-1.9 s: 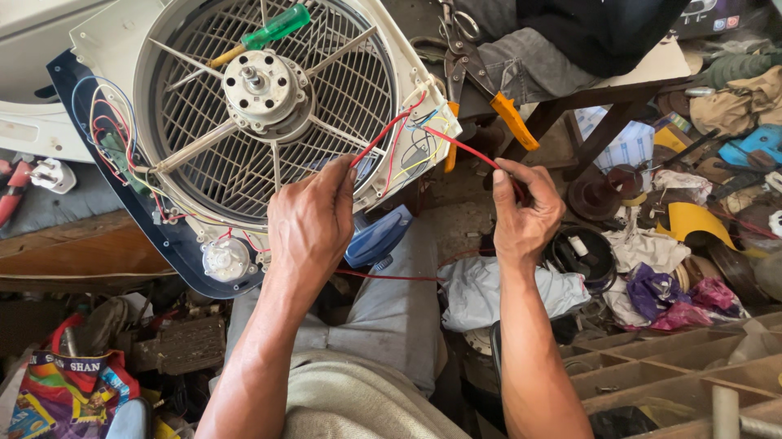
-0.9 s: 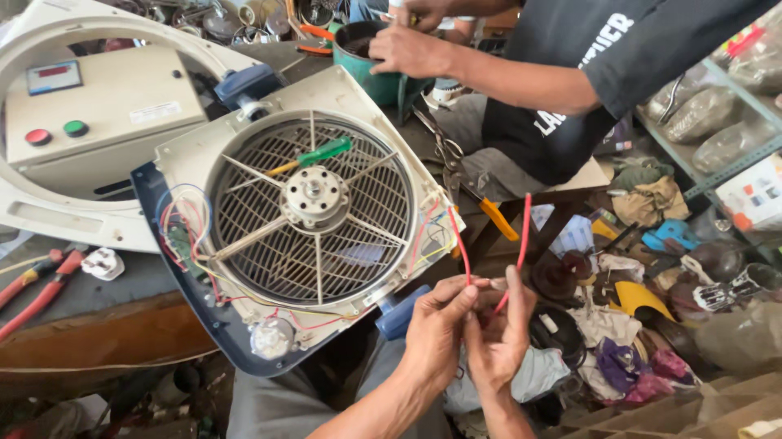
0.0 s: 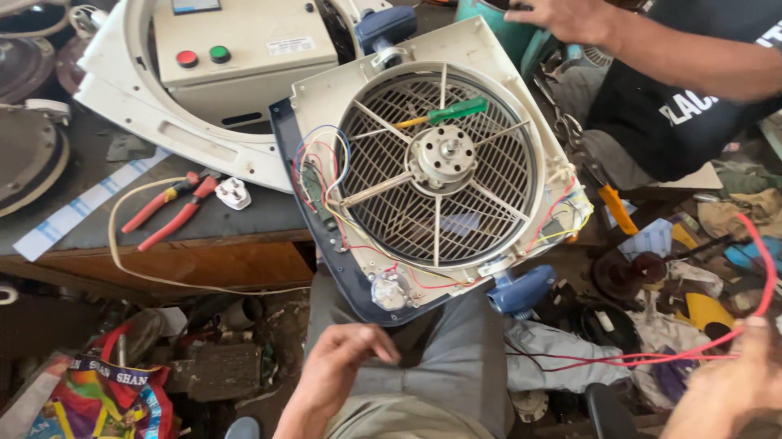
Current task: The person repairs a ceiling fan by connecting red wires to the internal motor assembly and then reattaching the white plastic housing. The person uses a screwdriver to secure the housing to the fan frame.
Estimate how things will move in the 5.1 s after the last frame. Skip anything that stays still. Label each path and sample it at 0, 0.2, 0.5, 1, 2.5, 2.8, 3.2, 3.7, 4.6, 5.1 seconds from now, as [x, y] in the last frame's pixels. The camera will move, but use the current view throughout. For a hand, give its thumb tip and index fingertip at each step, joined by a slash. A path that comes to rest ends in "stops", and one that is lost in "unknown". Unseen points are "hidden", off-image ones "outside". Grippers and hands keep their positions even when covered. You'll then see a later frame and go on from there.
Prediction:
red test lead wire: [770, 290] [764, 296] [755, 305] outside hidden hidden hidden hidden hidden hidden
red test lead wire: [703, 357] [687, 358] [666, 360] [716, 367] hidden hidden hidden hidden hidden hidden
left hand: [369, 334]/[385, 353] [302, 322]/[319, 316] [297, 282]/[269, 253] [310, 261]/[282, 233] [346, 194]/[276, 176] [340, 192]/[277, 175] [336, 190]/[279, 172] [339, 189]/[278, 169] [358, 220]/[281, 171] [356, 216]/[279, 175]

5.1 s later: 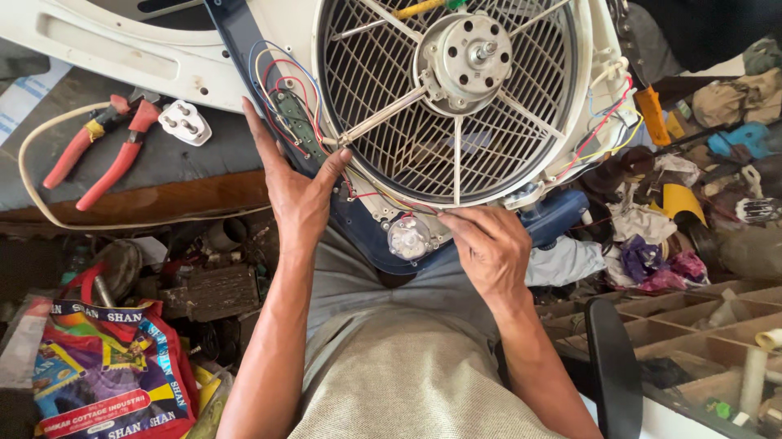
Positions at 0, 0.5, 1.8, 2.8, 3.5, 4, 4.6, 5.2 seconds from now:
left hand: [351, 153]/[239, 101] [349, 150]/[245, 97] [344, 150]/[251, 96] [345, 150]/[261, 92] stops
right hand: [451, 227]/[444, 216] [444, 234]/[428, 211] [472, 247]/[476, 215] [598, 126]/[620, 100] [590, 124]/[600, 98] [587, 125]/[599, 110] [579, 143]/[590, 121] [611, 167]/[621, 129]

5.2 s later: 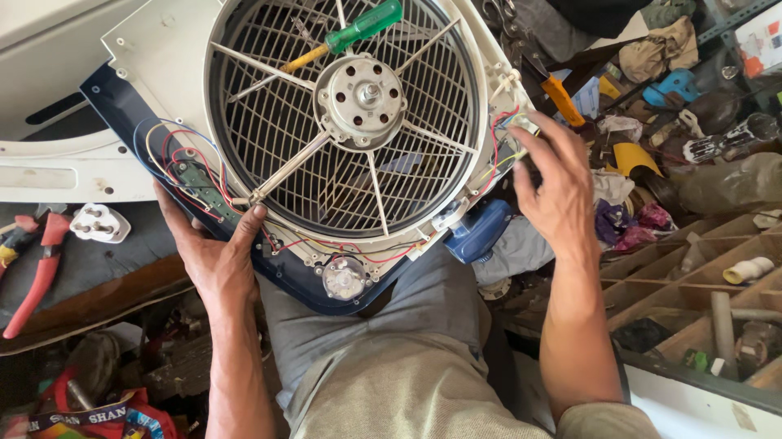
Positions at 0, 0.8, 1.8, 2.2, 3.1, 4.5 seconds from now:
right hand: [518, 165]/[515, 130] [485, 164]/[487, 151] [481, 153]/[486, 128] [485, 150]/[492, 130] [510, 146]/[522, 112] [495, 139]/[489, 123]

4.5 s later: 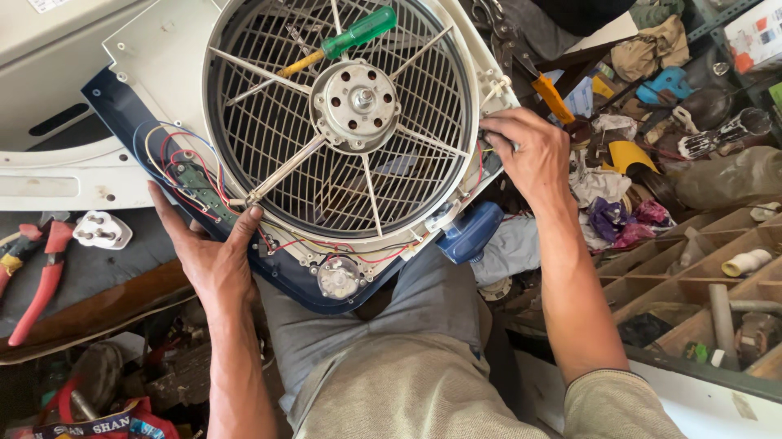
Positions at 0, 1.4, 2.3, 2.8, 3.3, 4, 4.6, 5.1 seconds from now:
left hand: [258, 214]/[148, 185] [252, 212]/[143, 186] [246, 220]/[140, 190] [252, 221]/[151, 190] [239, 226]/[137, 189] [210, 222]/[101, 223] [153, 260]/[83, 261] [146, 276]/[76, 261]
right hand: [489, 136]/[483, 121] [510, 163]/[475, 151] [496, 139]/[474, 146] [502, 149]/[480, 148] [493, 150]/[478, 152] [524, 139]/[518, 120] [534, 189]/[549, 164] [527, 205]/[485, 185]

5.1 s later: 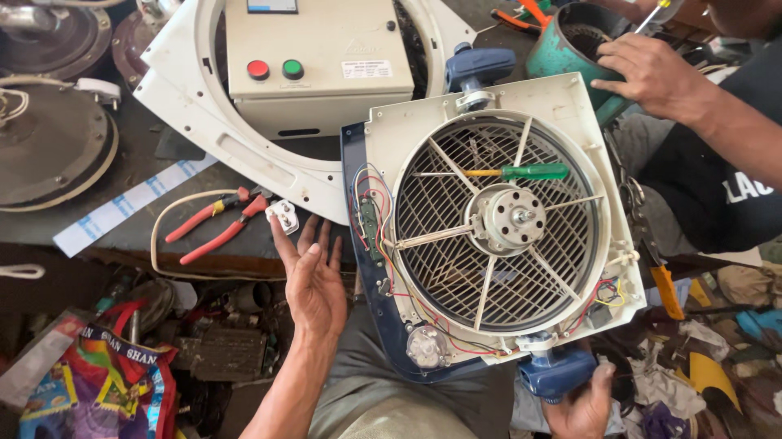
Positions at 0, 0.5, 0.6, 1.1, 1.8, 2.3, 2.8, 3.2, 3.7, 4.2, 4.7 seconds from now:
open white and blue fan frame with motor: [497, 226] [501, 228] [501, 229] [495, 227] [495, 227] [496, 219] [501, 225] [506, 237] stops
white plastic housing with round opening: [305, 79] [305, 79] [305, 79] [305, 79] [305, 79] [305, 79] [310, 83] [299, 86] [300, 84] [297, 73] [320, 63]
left hand: [313, 250]/[272, 215] [315, 244]/[278, 210] [315, 242]/[277, 210] [316, 234]/[269, 209] [311, 231]/[269, 208] [309, 233]/[268, 207] [310, 230]/[268, 206] [312, 214]/[263, 198] [313, 207]/[257, 195] [292, 176]/[249, 157] [263, 120]/[207, 108]
right hand: [610, 366]/[574, 327] [582, 351]/[574, 314] [581, 350]/[573, 314] [587, 338]/[565, 315] [571, 323]/[547, 306] [585, 311]/[557, 292] [580, 318]/[552, 296] [594, 330]/[565, 304] [589, 333]/[560, 309] stops

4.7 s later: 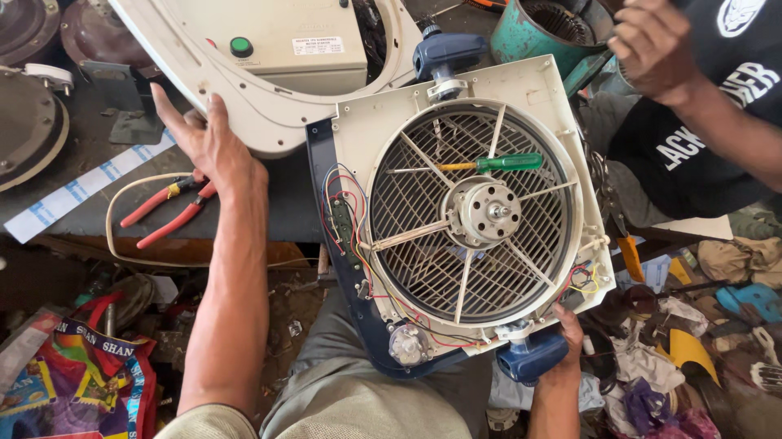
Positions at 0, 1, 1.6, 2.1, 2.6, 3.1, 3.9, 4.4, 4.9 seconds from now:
green-handled screwdriver: [481, 165] [481, 165] [481, 165] [485, 155] [627, 133] [610, 177] hidden hidden hidden
left hand: [217, 99]/[154, 88] [302, 217]/[237, 181] [361, 285]/[324, 244] [358, 273]/[345, 240] [353, 269]/[345, 239] [345, 262]/[340, 235] [341, 260]/[344, 239] [347, 265]/[344, 240] [355, 272]/[349, 238]
right hand: [559, 307]/[533, 285] [601, 308]/[572, 293] [660, 300]/[677, 282] [526, 167]/[518, 134] [646, 169]/[651, 147] [612, 199]/[621, 189] [616, 212]/[615, 202] [604, 223]/[606, 209] [608, 227]/[604, 215]

